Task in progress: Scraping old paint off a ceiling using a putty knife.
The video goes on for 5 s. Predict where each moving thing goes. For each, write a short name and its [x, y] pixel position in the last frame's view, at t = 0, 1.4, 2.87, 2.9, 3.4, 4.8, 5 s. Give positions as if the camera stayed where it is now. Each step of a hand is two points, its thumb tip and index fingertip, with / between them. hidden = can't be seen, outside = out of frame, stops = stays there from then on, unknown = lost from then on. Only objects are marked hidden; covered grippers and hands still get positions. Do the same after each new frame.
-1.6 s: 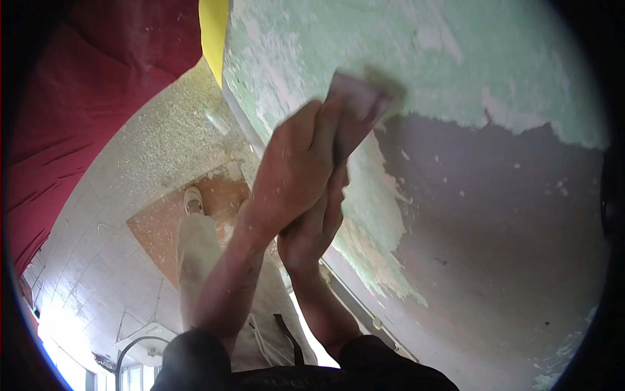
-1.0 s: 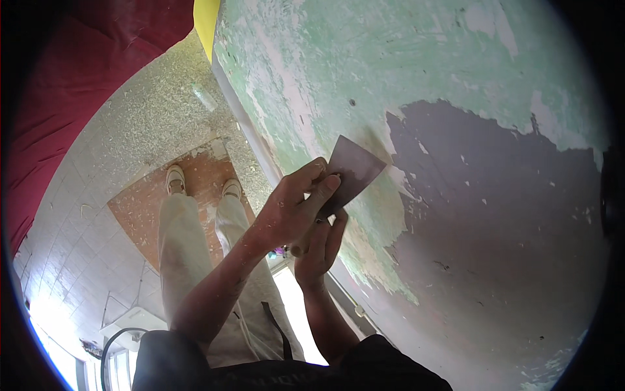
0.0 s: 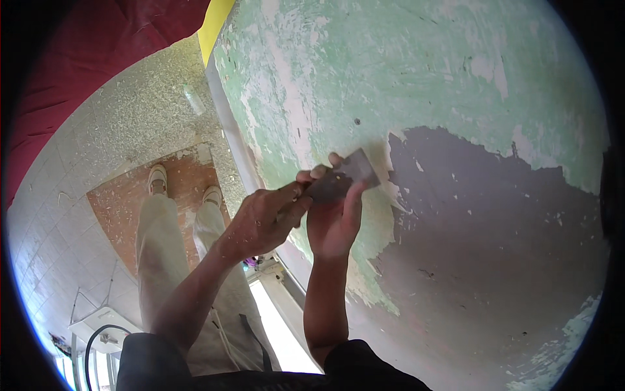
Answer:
putty knife with wooden handle: [324, 187] [366, 142] [355, 131] [359, 132] [345, 182] [333, 199] [340, 195]
left hand: [311, 204]/[299, 205] [349, 142]/[334, 135] [333, 129]/[317, 121] [337, 130]/[321, 121] [329, 183]/[313, 179] [315, 212]/[307, 217] [326, 208]/[317, 212]
right hand: [369, 185]/[332, 156] [400, 160]/[373, 128] [373, 146]/[350, 123] [377, 147]/[354, 123] [359, 191]/[340, 172] [351, 205]/[326, 184] [356, 199]/[335, 180]

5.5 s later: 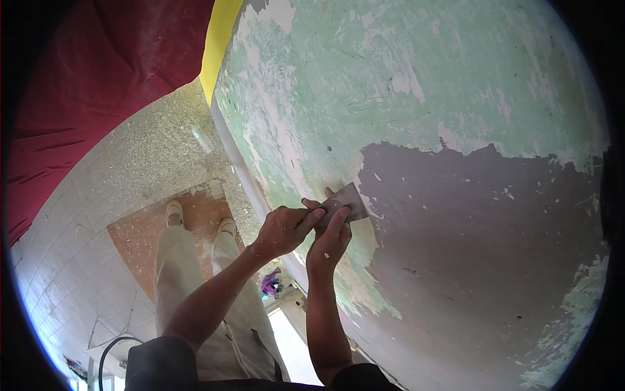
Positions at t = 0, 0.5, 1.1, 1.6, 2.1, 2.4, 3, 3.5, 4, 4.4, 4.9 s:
putty knife with wooden handle: [330, 207] [328, 209] [323, 220] [320, 228] [311, 232] [310, 244] [303, 278] [322, 314] [387, 356] [383, 372] [400, 389]
left hand: [317, 214]/[310, 222] [317, 214]/[309, 223] [310, 227]/[302, 238] [303, 235]/[297, 247] [291, 241]/[284, 255] [290, 249]/[282, 261] [285, 277]/[283, 289] [309, 313]/[309, 330] [325, 334]/[303, 348] [286, 309]/[282, 329] [329, 324]/[328, 335]
right hand: [348, 208]/[327, 193] [349, 209]/[325, 195] [337, 223]/[317, 207] [328, 235]/[310, 220] [316, 243]/[298, 223] [318, 255]/[301, 231] [299, 289]/[293, 269] [310, 333]/[313, 317] [393, 364]/[386, 336] [386, 381]/[383, 346] outside/[410, 371]

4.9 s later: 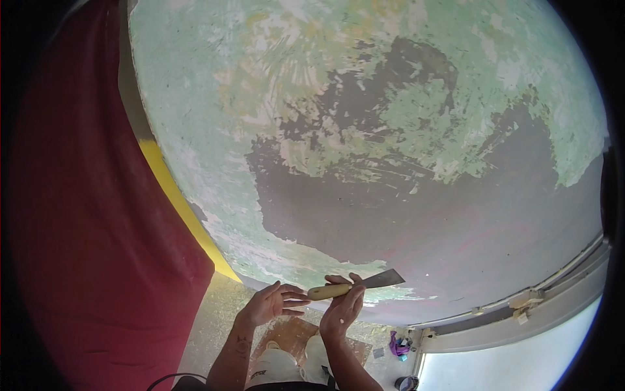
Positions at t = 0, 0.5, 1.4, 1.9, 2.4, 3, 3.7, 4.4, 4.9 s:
putty knife with wooden handle: [355, 285] [374, 268] [383, 273] [388, 287] [388, 290] [374, 279] [355, 278] [307, 277] [298, 265]
left hand: [278, 279]/[303, 291] [310, 265]/[334, 268] [339, 273]/[354, 277] [344, 286]/[360, 291] [344, 286]/[359, 292] [337, 280]/[347, 287] [336, 283]/[353, 289] [301, 286]/[315, 292] [297, 271]/[308, 276]
right hand: [367, 288]/[352, 274] [381, 272]/[364, 260] [383, 274]/[370, 265] [392, 289]/[381, 279] [394, 291]/[384, 280] [377, 284]/[363, 277] [350, 283]/[346, 283] [310, 279]/[310, 282] [298, 265]/[291, 270]

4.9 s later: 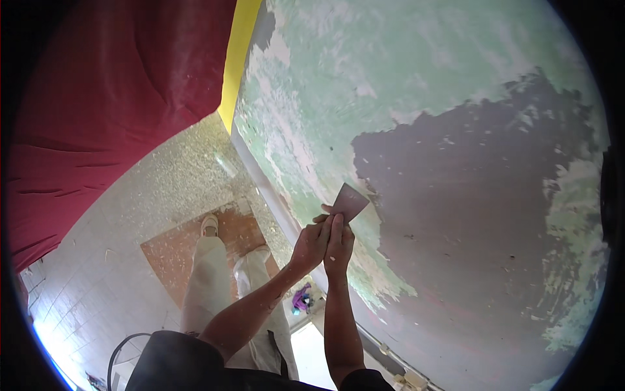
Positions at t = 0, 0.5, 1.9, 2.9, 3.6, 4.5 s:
putty knife with wooden handle: [338, 212] [344, 201] [346, 192] [329, 202] [328, 198] [325, 154]
left hand: [331, 219]/[334, 230] [335, 205]/[337, 219] [340, 199]/[339, 194] [322, 208]/[326, 210] [318, 205]/[317, 215] [316, 157]/[301, 165]
right hand: [342, 216]/[324, 210] [351, 199]/[328, 199] [355, 186]/[334, 190] [337, 199]/[316, 208] [335, 195]/[310, 199] [335, 158]/[316, 147]

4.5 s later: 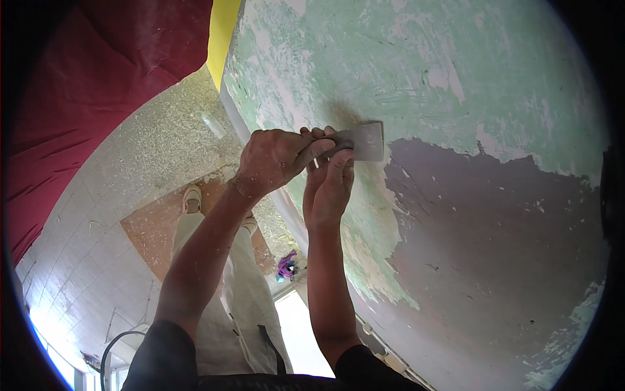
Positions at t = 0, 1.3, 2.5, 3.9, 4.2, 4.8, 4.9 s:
putty knife with wooden handle: [339, 143] [351, 145] [349, 152] [306, 184] [309, 183] [330, 178] [329, 176]
left hand: [326, 146]/[302, 152] [336, 145]/[322, 139] [334, 156]/[316, 147] [302, 191]/[296, 192] [304, 183]/[292, 202] [323, 178]/[315, 184] [320, 176]/[309, 184]
right hand: [354, 153]/[327, 131] [355, 155]/[340, 130] [357, 161]/[338, 139] [316, 194]/[301, 176] [334, 223]/[335, 203] [369, 236]/[364, 213] [367, 214]/[352, 192]

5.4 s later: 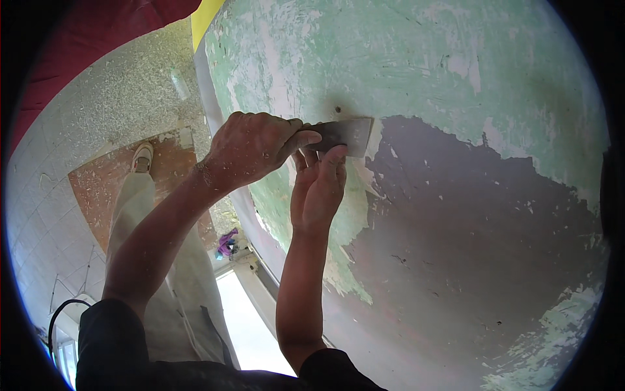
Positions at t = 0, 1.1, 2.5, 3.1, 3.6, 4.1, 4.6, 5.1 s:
putty knife with wooden handle: [320, 137] [355, 153] [345, 121] [340, 131] [399, 174] [243, 212] [336, 310] [324, 332]
left hand: [314, 140]/[291, 138] [326, 149]/[310, 146] [337, 121]/[310, 111] [328, 127]/[318, 125] [367, 156]/[343, 137] [239, 211]/[228, 223] [287, 320]/[301, 302] outside
right hand: [348, 151]/[325, 124] [367, 168]/[347, 148] [353, 133]/[330, 112] [344, 144]/[322, 132] [384, 177]/[367, 151] [254, 224]/[241, 213] [352, 308]/[321, 297] [320, 341]/[326, 318]

